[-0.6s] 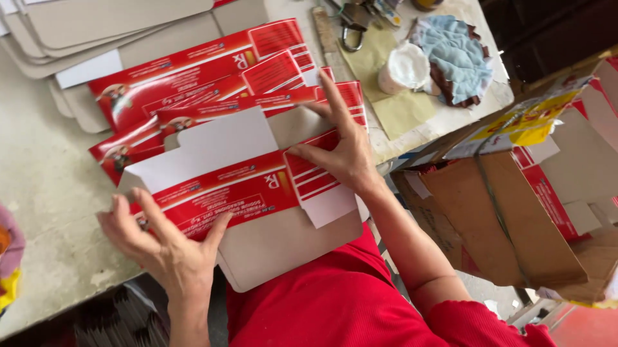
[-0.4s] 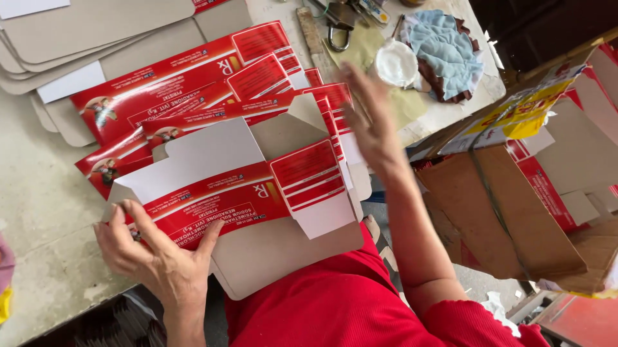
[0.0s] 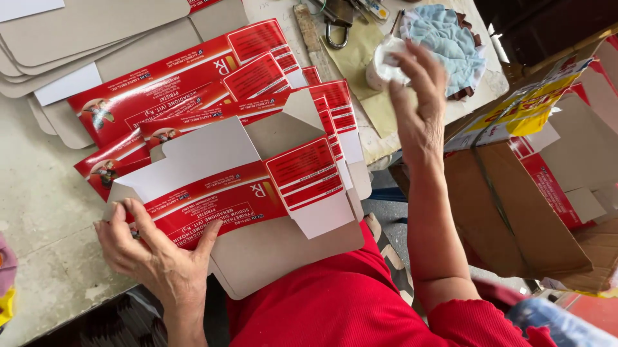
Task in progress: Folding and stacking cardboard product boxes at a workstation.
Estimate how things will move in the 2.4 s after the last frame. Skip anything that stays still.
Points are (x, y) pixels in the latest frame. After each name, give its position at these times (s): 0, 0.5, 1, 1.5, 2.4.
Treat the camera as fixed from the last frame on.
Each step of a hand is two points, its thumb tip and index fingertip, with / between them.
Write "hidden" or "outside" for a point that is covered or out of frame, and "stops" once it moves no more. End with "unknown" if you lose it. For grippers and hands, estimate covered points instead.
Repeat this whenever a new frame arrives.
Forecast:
red and white cardboard product box: (232, 188) (231, 188) (234, 191) (222, 203) (237, 237)
left hand: (224, 222)/(128, 203) (224, 220)/(133, 201) (222, 219)/(153, 219) (219, 223)/(141, 230) (255, 233)/(226, 227)
right hand: (386, 85)/(390, 59) (333, 106)/(311, 101) (220, 169)/(169, 152) (231, 191)/(181, 193) (286, 220)/(250, 144)

